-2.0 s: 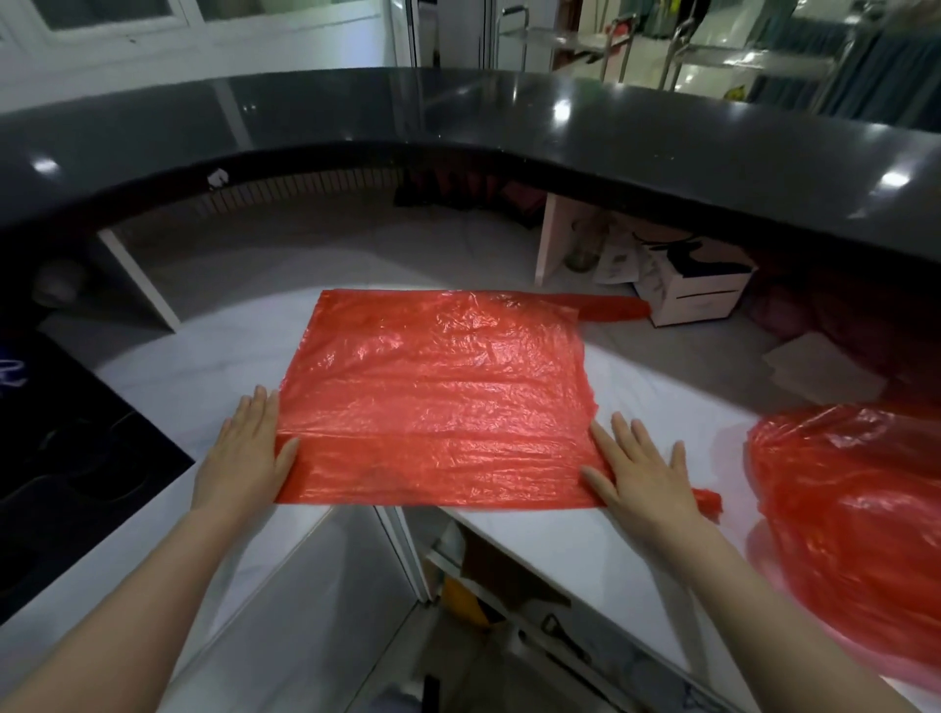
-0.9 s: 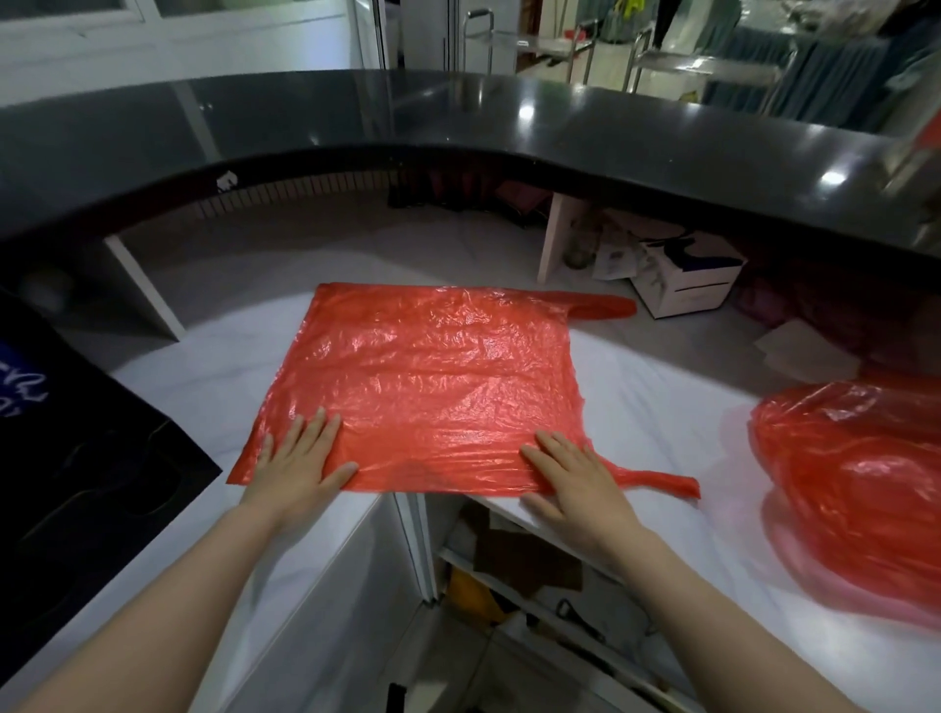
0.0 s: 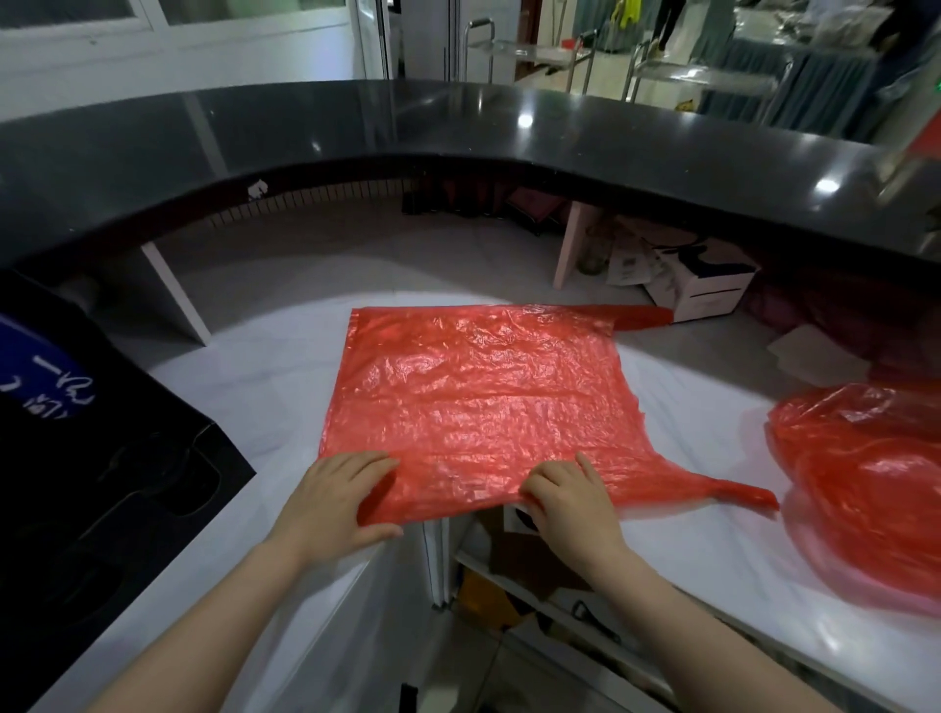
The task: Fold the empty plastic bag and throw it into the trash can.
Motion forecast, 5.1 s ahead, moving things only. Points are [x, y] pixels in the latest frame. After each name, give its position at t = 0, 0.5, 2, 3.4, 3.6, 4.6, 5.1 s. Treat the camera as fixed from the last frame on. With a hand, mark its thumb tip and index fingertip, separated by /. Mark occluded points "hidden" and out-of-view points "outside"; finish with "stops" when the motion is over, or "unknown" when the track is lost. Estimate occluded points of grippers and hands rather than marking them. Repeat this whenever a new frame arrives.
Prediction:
red plastic bag: [485, 407] [477, 385] [491, 429] [474, 420] [472, 422] [484, 409] [470, 389]
left hand: [402, 531]/[395, 459] [363, 452]/[374, 453] [298, 418]/[326, 439] [424, 428]/[408, 389] [422, 433]/[405, 390] [426, 408]/[400, 364] [519, 459]/[507, 420]
right hand: [526, 500]/[525, 494] [587, 425]/[579, 411] [645, 414]/[641, 411] [610, 405]/[609, 410] [612, 409]/[628, 403] [603, 385]/[620, 359] [595, 417]/[623, 404]

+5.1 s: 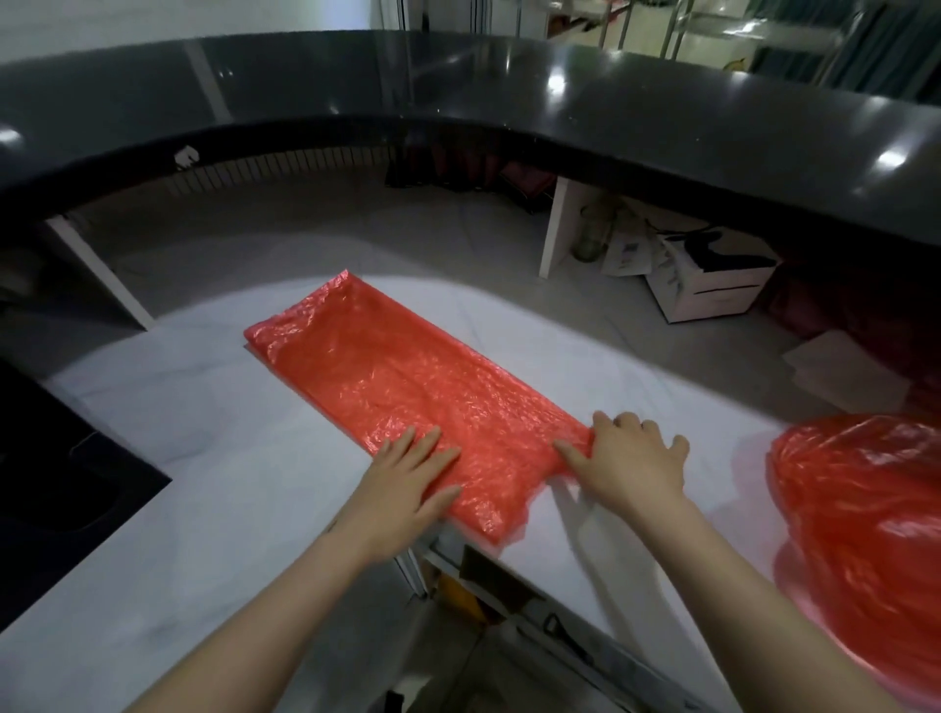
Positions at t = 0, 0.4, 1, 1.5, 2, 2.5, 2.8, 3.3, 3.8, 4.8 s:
red plastic bag: [416, 397] [435, 401] [435, 411] [430, 401] [454, 413] [467, 387] [460, 373] [465, 381] [455, 372] [445, 376]
left hand: [458, 485]/[459, 433] [403, 473]/[433, 431] [375, 403]/[377, 358] [408, 289]/[432, 266] [402, 306]/[410, 278] [422, 322]/[422, 276] [482, 450]/[474, 388] [457, 541]/[475, 460] [420, 490]/[451, 448] [413, 472]/[419, 465]
right hand: [559, 436]/[598, 420] [519, 467]/[504, 424] [460, 376]/[460, 342] [406, 328]/[435, 287] [410, 348]/[456, 313] [518, 426]/[563, 382] [505, 418]/[552, 378] [579, 489]/[552, 467] [562, 436]/[564, 467] [542, 459]/[531, 455]

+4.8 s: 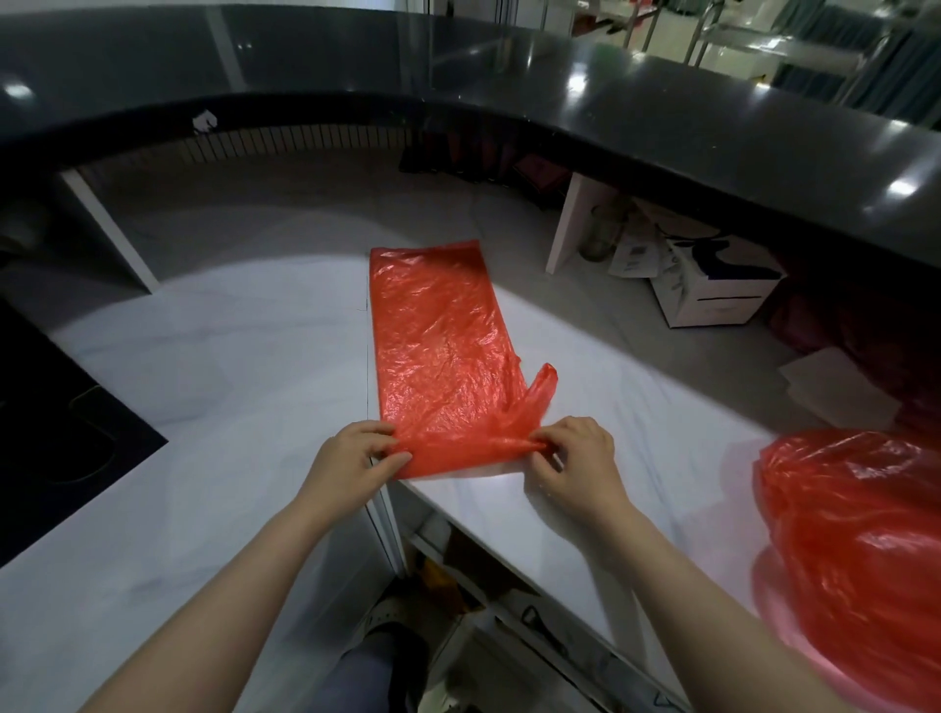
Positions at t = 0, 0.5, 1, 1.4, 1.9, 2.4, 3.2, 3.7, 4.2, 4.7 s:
red plastic bag: [445, 360] [461, 359] [459, 367] [459, 365] [462, 366] [456, 366] [473, 385] [473, 379] [489, 384] [487, 392]
left hand: [406, 452]/[413, 446] [406, 458]/[420, 451] [393, 399]/[401, 416] [410, 432]/[410, 430] [413, 419]/[396, 393] [460, 480]/[464, 415] [416, 425]/[410, 402] [463, 470]/[473, 424] [427, 451]/[437, 427] [423, 430]/[443, 397]
right hand: [535, 449]/[524, 445] [537, 438]/[541, 454] [546, 419]/[557, 456] [535, 424]/[550, 454] [521, 406]/[535, 425] [498, 481]/[507, 429] [529, 420]/[543, 432] [542, 433]/[556, 401] [545, 442]/[546, 443] [544, 430]/[578, 391]

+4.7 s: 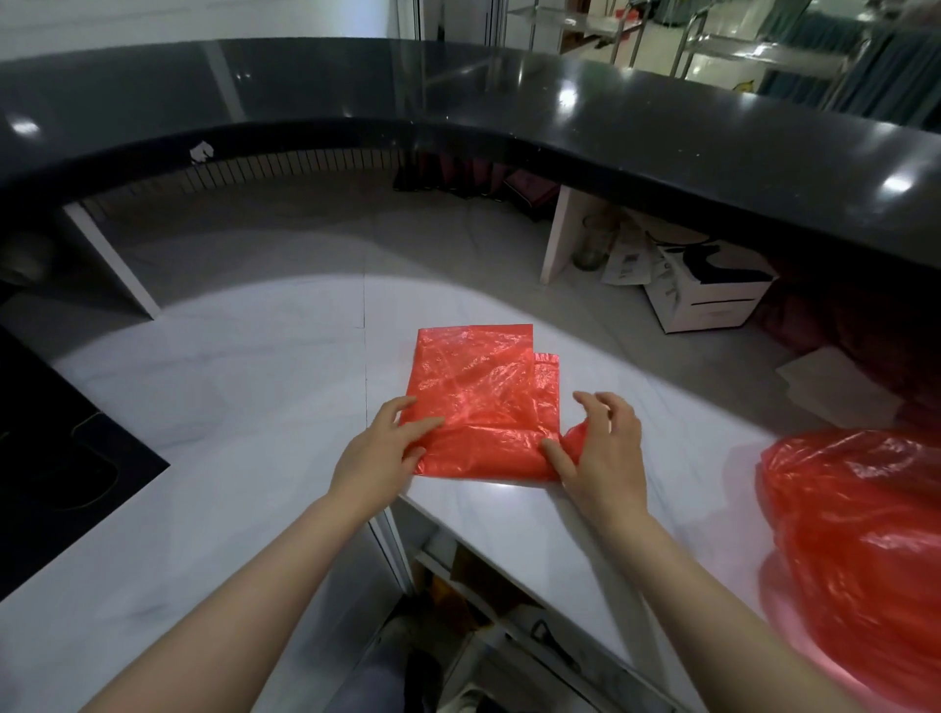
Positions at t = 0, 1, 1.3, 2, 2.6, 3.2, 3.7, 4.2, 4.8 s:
red plastic bag: [484, 404] [499, 440] [505, 434] [521, 446] [531, 404] [556, 376] [537, 368] stops
red plastic bag: [859, 548] [859, 548] [859, 548] [859, 548] [859, 548] [859, 548] [859, 548] [859, 548] outside
left hand: [423, 444]/[441, 411] [434, 427]/[421, 420] [458, 419]/[449, 401] [487, 423]/[498, 389] [517, 409]/[512, 357] [522, 383]/[540, 337] [589, 366]/[603, 305] [850, 514]/[827, 443] [902, 619]/[830, 533]
right hand: [543, 440]/[575, 399] [532, 502]/[538, 451] [556, 446]/[560, 441] [534, 463]/[543, 411] [543, 415]/[561, 371] [594, 408]/[598, 359] [700, 396]/[712, 359] outside outside

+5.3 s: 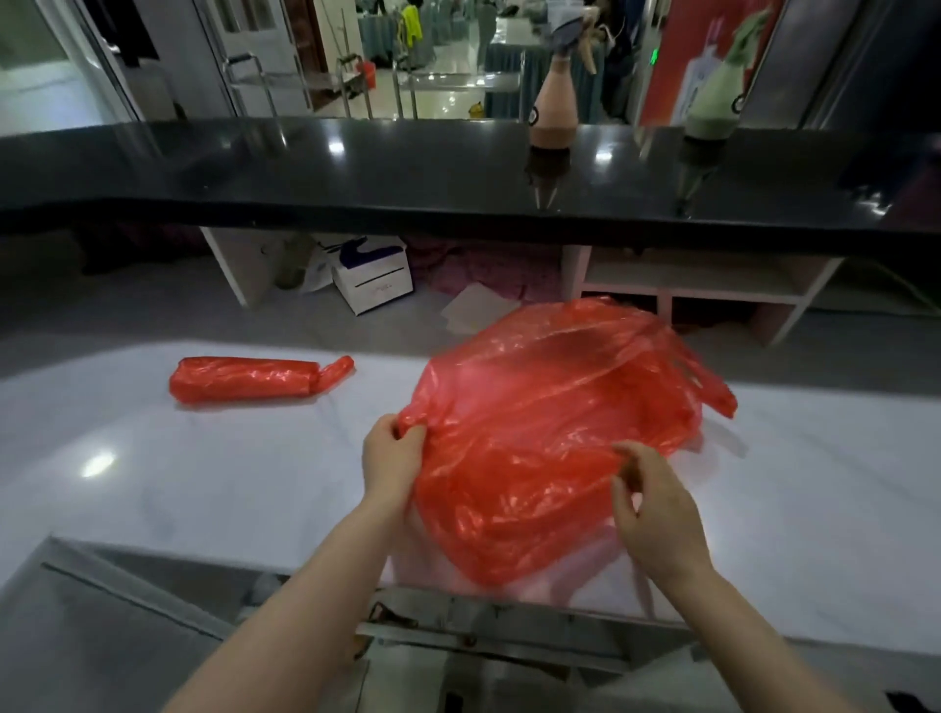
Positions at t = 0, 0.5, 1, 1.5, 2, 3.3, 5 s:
red plastic bag: [551, 431] [293, 444] [239, 408] [298, 302] [377, 294] [436, 375] [459, 427]
left hand: [421, 424]/[425, 433] [144, 481]/[152, 498] [139, 565]/[110, 428] [77, 390]/[91, 353] [94, 309]/[111, 298] [195, 392]/[219, 397] [337, 327]/[349, 311]
right hand: [612, 479]/[606, 446] [274, 635]/[311, 488] [277, 454]/[248, 471] [370, 171]/[408, 206] [659, 180]/[635, 189] [694, 410]/[695, 389] [522, 306]/[511, 293]

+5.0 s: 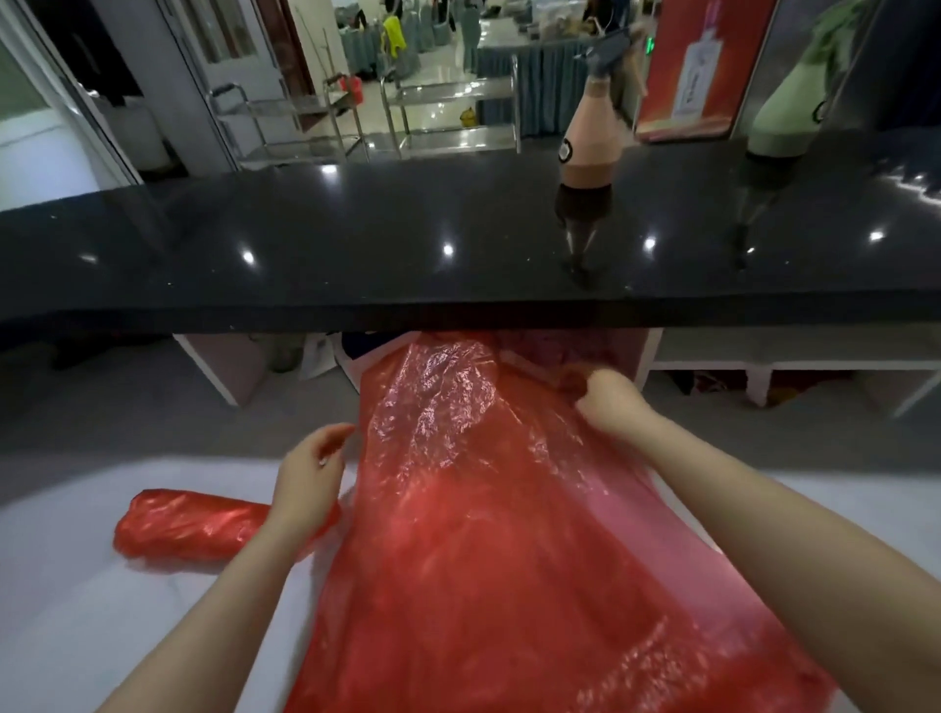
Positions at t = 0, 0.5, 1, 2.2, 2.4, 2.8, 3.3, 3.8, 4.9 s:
red plastic bag: [507, 551] [498, 568] [487, 588] [493, 588] [504, 595] [509, 594] [508, 608] [477, 625] [488, 645]

